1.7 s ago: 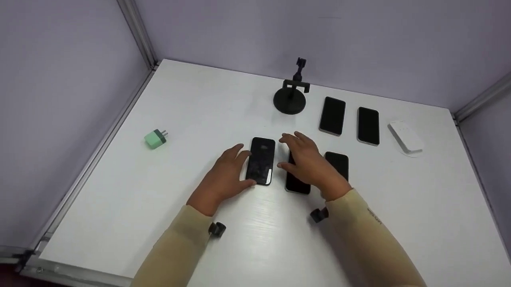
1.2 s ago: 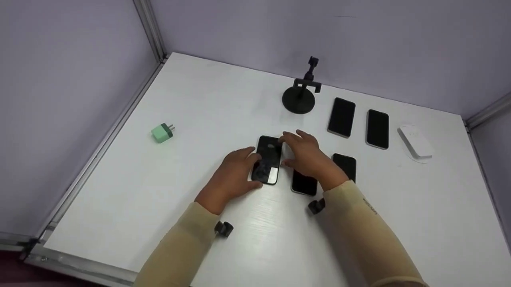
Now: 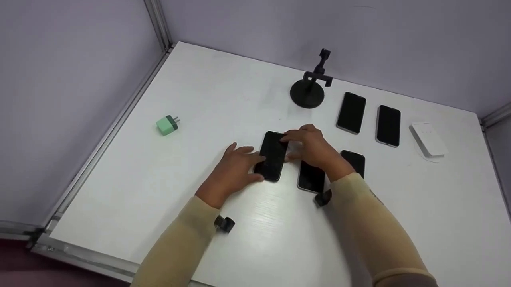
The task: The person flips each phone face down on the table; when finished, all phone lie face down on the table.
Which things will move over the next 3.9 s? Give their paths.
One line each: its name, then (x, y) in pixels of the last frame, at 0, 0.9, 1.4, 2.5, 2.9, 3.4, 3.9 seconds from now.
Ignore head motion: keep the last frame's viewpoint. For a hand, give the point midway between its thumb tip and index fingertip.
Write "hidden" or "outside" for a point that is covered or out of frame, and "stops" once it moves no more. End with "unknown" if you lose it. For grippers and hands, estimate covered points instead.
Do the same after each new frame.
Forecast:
black phone: (271, 156) (269, 156) (268, 156) (267, 154) (265, 152) (256, 146) (249, 148)
left hand: (264, 167) (264, 171) (262, 172) (267, 169) (265, 167) (244, 161) (235, 158)
right hand: (284, 148) (280, 148) (280, 149) (278, 145) (275, 141) (276, 137) (267, 135)

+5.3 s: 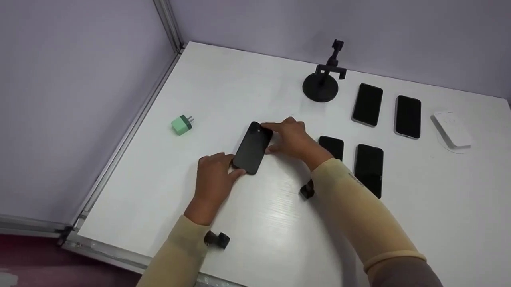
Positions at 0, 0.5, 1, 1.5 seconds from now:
black phone: (252, 147) (244, 150) (239, 149) (238, 149)
left hand: (241, 164) (233, 166) (228, 165) (230, 163)
right hand: (264, 137) (256, 139) stops

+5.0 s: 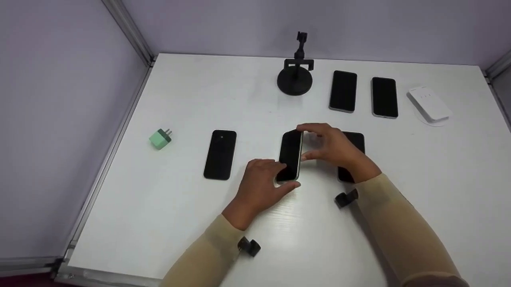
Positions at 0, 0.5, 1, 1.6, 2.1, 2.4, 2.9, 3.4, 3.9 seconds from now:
mint green phone: (290, 155) (286, 154) (276, 149) (270, 151) (263, 153) (259, 155) (255, 156) (253, 157) (251, 159)
left hand: (292, 173) (286, 170) (263, 163) (256, 163) (252, 167) (249, 169) (247, 171) (246, 175) (245, 178)
right hand: (298, 142) (295, 139) (296, 135) (282, 137) (275, 137) (269, 139) (264, 145) (261, 148) (260, 148)

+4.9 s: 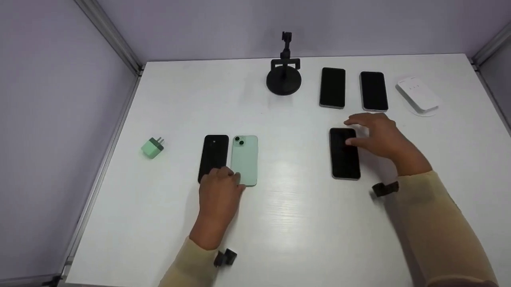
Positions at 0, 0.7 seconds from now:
white phone: (345, 153) (319, 157)
right hand: (343, 132) (320, 143)

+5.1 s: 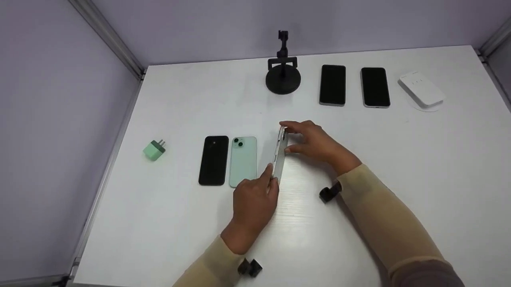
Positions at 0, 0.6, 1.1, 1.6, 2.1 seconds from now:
right hand: (283, 136) (284, 140) (286, 148) stops

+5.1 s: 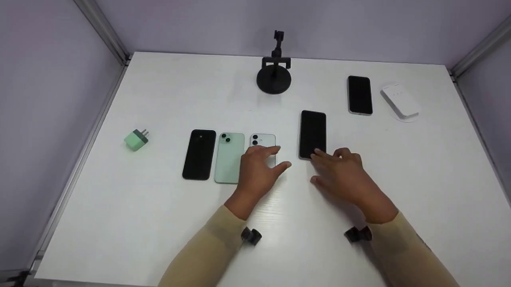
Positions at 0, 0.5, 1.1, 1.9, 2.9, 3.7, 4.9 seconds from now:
large silver phone: (313, 135) (310, 155) (308, 157) (307, 157) (307, 156) (305, 155) (295, 147)
left hand: (284, 154) (302, 168) (301, 172) (301, 172) (301, 173) (310, 173) (284, 157)
right hand: (312, 165) (311, 186) (324, 152) (320, 141) (321, 139) (314, 136) (322, 135)

